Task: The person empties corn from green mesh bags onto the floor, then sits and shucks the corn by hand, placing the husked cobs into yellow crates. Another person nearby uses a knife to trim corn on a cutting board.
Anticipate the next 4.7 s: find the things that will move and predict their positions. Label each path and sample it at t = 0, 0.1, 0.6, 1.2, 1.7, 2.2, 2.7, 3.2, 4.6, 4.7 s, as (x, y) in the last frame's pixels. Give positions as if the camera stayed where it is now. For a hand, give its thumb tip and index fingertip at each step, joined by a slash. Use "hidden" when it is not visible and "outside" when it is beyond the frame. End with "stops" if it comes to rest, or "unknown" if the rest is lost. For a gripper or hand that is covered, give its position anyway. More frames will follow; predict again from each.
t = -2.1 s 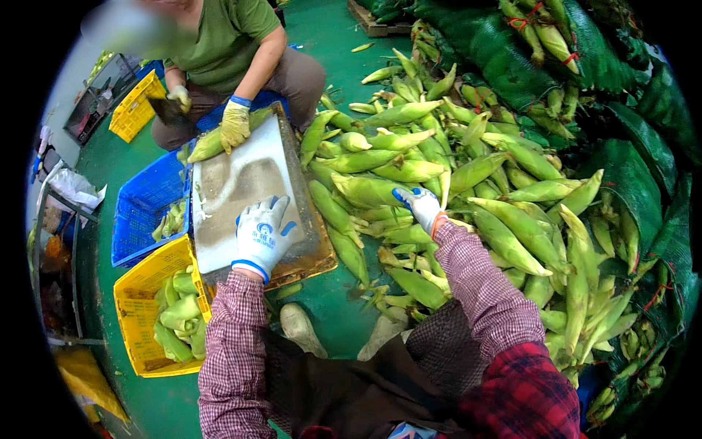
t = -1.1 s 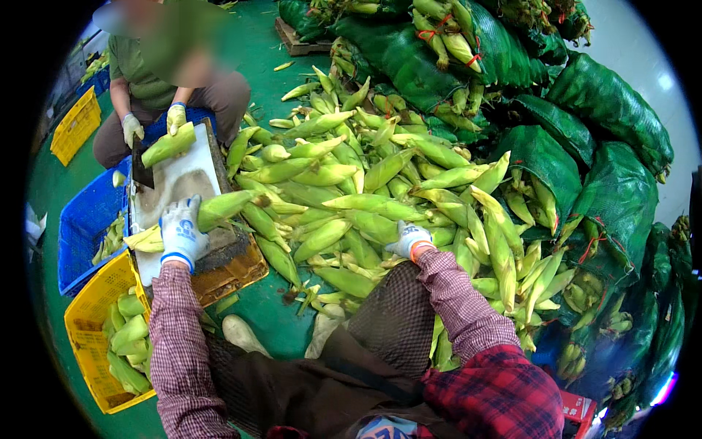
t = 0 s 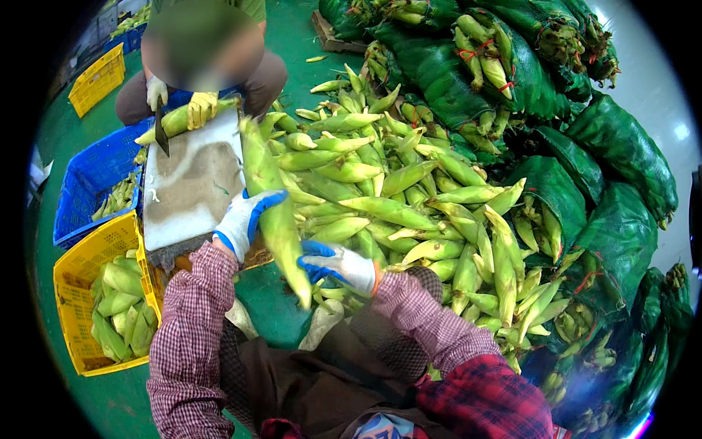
ear of corn in green husk: (272, 209) (259, 197) (212, 194) (190, 105) (190, 105) (190, 105) (190, 105) (190, 105) hidden hidden
ear of corn in green husk: (389, 211) (389, 211) (383, 210) (360, 204) (280, 205) (209, 196) (192, 180) (199, 111) stops
ear of corn in green husk: hidden hidden hidden hidden hidden (330, 235) (340, 244) (312, 216) (208, 186) (208, 183)
left hand: (278, 195)/(278, 185) (273, 202)/(264, 181) (211, 208)/(208, 174) (247, 191)/(244, 158) (283, 224)/(305, 183) (211, 206)/(211, 174) (202, 194)/(195, 165) (284, 210)/(271, 173) (213, 203)/(208, 171) (214, 201)/(209, 169)
right hand: (314, 263)/(305, 251) (323, 250)/(325, 235) (403, 233)/(422, 208) (384, 225)/(403, 211) (333, 227)/(338, 203) (322, 248)/(322, 224) (325, 252)/(320, 247) (324, 229)/(316, 213) (306, 276)/(306, 264) (308, 279)/(309, 264)

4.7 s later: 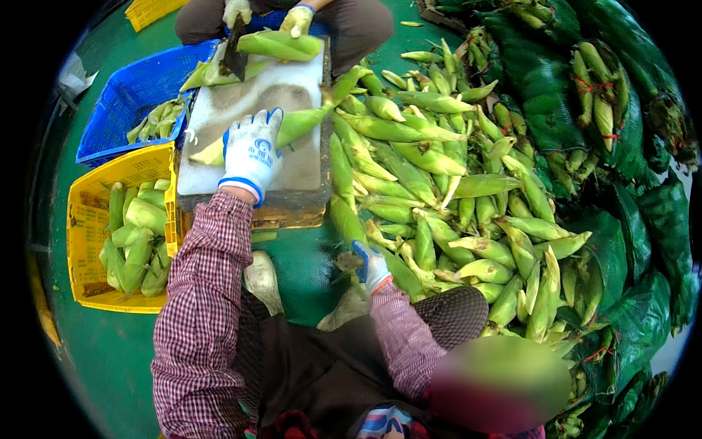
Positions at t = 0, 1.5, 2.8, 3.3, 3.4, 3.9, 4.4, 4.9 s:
ear of corn in green husk: (272, 133) (273, 57) hidden hidden hidden hidden hidden hidden
ear of corn in green husk: (348, 223) (278, 133) (267, 44) (267, 44) (267, 44) (267, 44) hidden hidden
ear of corn in green husk: hidden (384, 261) (381, 206) (314, 151) (304, 145) (282, 126) (295, 150) (316, 58)
ear of corn in green husk: hidden hidden (550, 332) (550, 332) (550, 332) (544, 314) (550, 309) (356, 151)
left hand: (274, 154)/(277, 115) (278, 153)/(278, 123) (388, 212)/(378, 170) (287, 164)/(293, 116) (274, 163)/(283, 115) (246, 136)/(257, 101) (352, 164)/(358, 148) (333, 163)/(333, 131)
right hand: (352, 258)/(356, 242) (398, 281)/(400, 276) (369, 227)/(375, 201) (490, 250)/(491, 239) (506, 267)/(510, 261) (515, 330)/(532, 332) (473, 313)/(479, 293) (445, 263)/(455, 238)

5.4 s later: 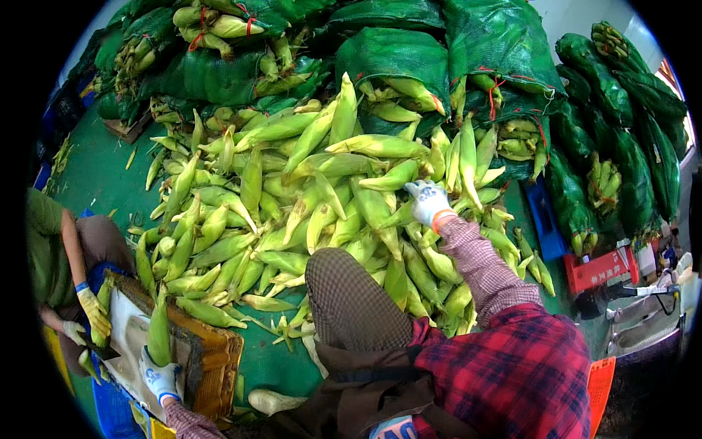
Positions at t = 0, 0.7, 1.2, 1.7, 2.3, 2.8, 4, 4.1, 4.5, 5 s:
ear of corn in green husk: (160, 338) (146, 353) (115, 405) (115, 405) (115, 405) (115, 405) hidden hidden hidden hidden
ear of corn in green husk: (408, 212) (300, 197) (168, 377) (165, 387) (164, 396) (141, 378) outside stops
left hand: (171, 367)/(143, 346) (154, 356)/(138, 349) (209, 332)/(155, 306) (179, 356)/(157, 343) outside outside outside outside outside outside
right hand: (415, 204)/(407, 187) (381, 191)/(381, 161) (206, 239)/(192, 228) (164, 281)/(161, 296) (161, 323)/(161, 332) (137, 323)/(143, 334) outside outside outside outside

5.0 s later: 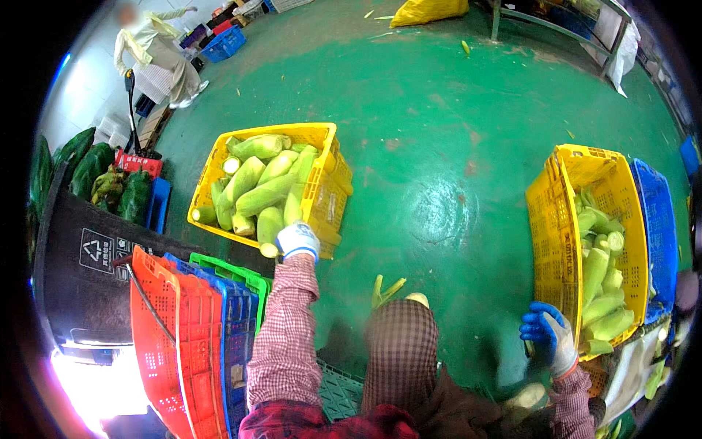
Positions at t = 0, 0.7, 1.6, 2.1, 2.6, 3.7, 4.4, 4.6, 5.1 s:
yellow crate partly filled with corn: (587, 248) (587, 248) (585, 232) (533, 257) (509, 282) (509, 291) (509, 285) (516, 295) (506, 294)
yellow crate full of corn: (270, 189) (320, 233) (332, 251) (332, 251) (332, 251) (301, 232) (303, 258) stops
left hand: (305, 233)/(301, 234) (362, 273)/(352, 271) (536, 219)/(531, 218) (502, 336)/(496, 333) (491, 372)/(489, 366) (383, 170)/(368, 155) (380, 284)/(375, 262) (453, 380)/(465, 363) (494, 342)/(507, 325)
right hand: (548, 310)/(535, 306) (590, 342)/(584, 329) (557, 342)/(567, 330) (573, 350)/(574, 344) (567, 365)/(570, 356) (539, 353)/(547, 350) (539, 349)/(546, 342) (537, 382)/(544, 370) (560, 340)/(565, 325)

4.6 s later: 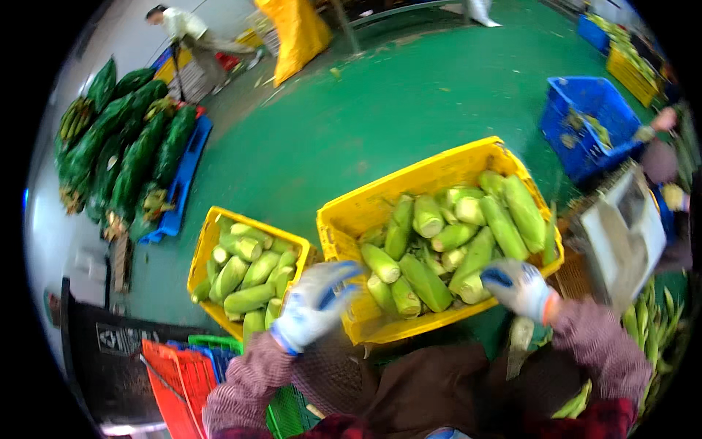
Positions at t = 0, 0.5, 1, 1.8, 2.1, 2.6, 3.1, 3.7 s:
left hand: (351, 296)/(351, 272) (396, 263)/(399, 242) (440, 406)/(424, 384) (492, 374)/(460, 311) (288, 389)/(287, 344) (263, 397)/(268, 385) (230, 356)/(232, 353) (216, 371)/(214, 364)
right hand: (486, 295)/(487, 280) (498, 252)/(495, 236) (591, 271)/(584, 263) (638, 367)/(636, 373) (619, 325)/(612, 330) (591, 303)/(582, 310) (542, 288)/(540, 291) (132, 160)/(143, 168)

